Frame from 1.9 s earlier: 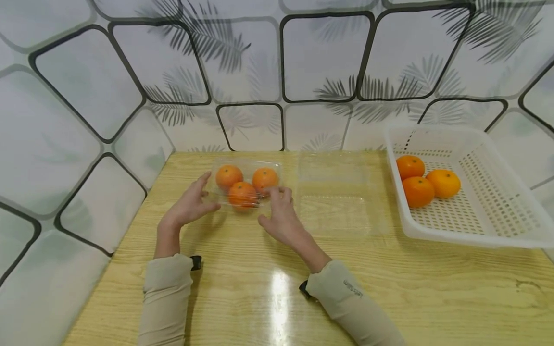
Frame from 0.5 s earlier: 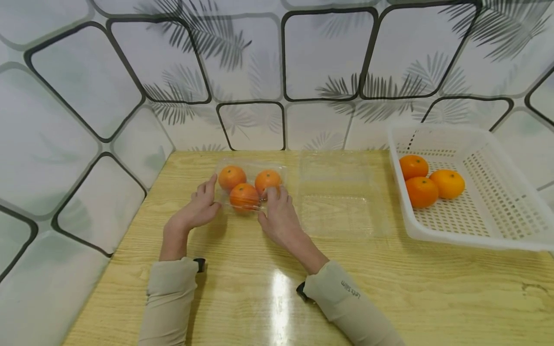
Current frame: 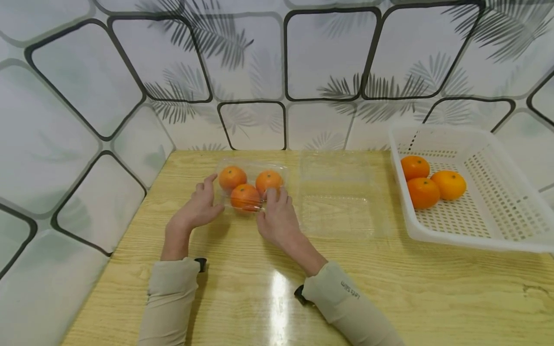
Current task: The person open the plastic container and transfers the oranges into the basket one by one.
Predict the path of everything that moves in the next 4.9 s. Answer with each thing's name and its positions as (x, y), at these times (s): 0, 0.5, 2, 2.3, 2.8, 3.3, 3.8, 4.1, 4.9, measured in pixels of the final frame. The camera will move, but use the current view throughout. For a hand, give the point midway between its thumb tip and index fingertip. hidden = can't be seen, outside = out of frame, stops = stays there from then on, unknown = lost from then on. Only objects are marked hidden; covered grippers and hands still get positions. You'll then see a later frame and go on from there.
clear plastic clamshell container: (251, 187) (252, 187) (254, 191) (254, 193) (251, 196) stops
orange: (232, 178) (232, 178) (236, 183) (235, 185) (232, 189) (231, 192) (230, 193) stops
orange: (245, 198) (245, 198) (250, 204) (249, 205) (249, 208) (249, 210) (248, 212) stops
left hand: (218, 188) (220, 188) (218, 193) (216, 195) (214, 196) (213, 199) (213, 201) (214, 203) (213, 207)
right hand: (265, 205) (267, 206) (277, 203) (277, 203) (278, 204) (275, 205) (277, 200) (275, 194) (272, 154)

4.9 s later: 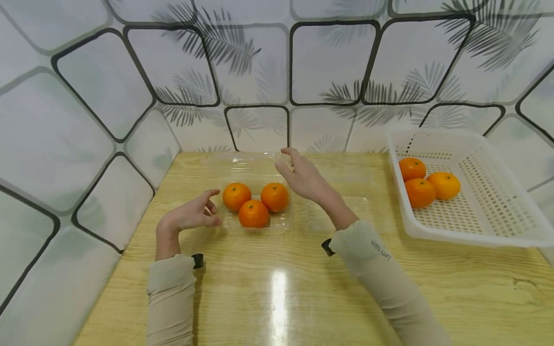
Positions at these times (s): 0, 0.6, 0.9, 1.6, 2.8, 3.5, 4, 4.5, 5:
right hand: (278, 156) (287, 150) (289, 155) (280, 167) (281, 174) (281, 173) (254, 180) (235, 191) (230, 194)

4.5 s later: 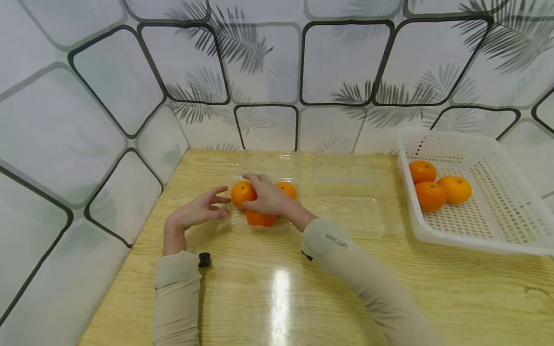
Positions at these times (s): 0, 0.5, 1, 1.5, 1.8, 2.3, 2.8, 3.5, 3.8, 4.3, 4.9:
orange: (244, 194) (244, 194) (243, 195) (242, 193) (242, 189) (247, 184) (251, 183) (272, 169) (287, 162) (315, 150) (353, 137)
right hand: (243, 189) (238, 192) (237, 194) (236, 193) (236, 189) (242, 184) (246, 182) (268, 167) (283, 160) (311, 148) (349, 134)

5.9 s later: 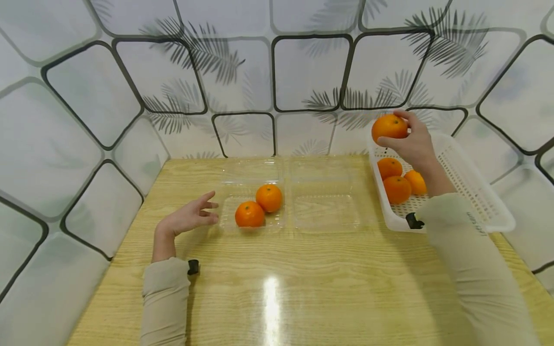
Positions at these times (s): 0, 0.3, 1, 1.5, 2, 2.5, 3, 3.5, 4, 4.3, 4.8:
orange: (390, 130) (402, 132) (414, 142) (412, 153) (411, 151) (399, 154) (396, 157) (392, 160) (391, 161) stops
right hand: (384, 124) (398, 126) (411, 136) (411, 147) (409, 147) (397, 150) (393, 153) (389, 156) (387, 158) (388, 157) (389, 143)

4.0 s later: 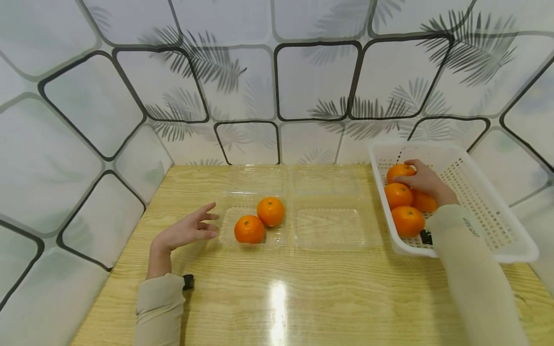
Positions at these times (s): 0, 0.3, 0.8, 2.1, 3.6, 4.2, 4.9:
right hand: (398, 170) (399, 168) (400, 154) (378, 144) (338, 180) (326, 190) (318, 198)

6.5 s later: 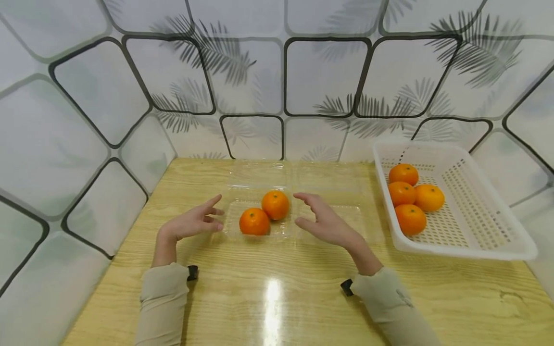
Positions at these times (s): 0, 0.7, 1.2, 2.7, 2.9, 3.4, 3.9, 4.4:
right hand: (294, 207) (265, 217) (258, 218) (242, 220) (240, 217) (236, 218) (235, 216) (239, 211)

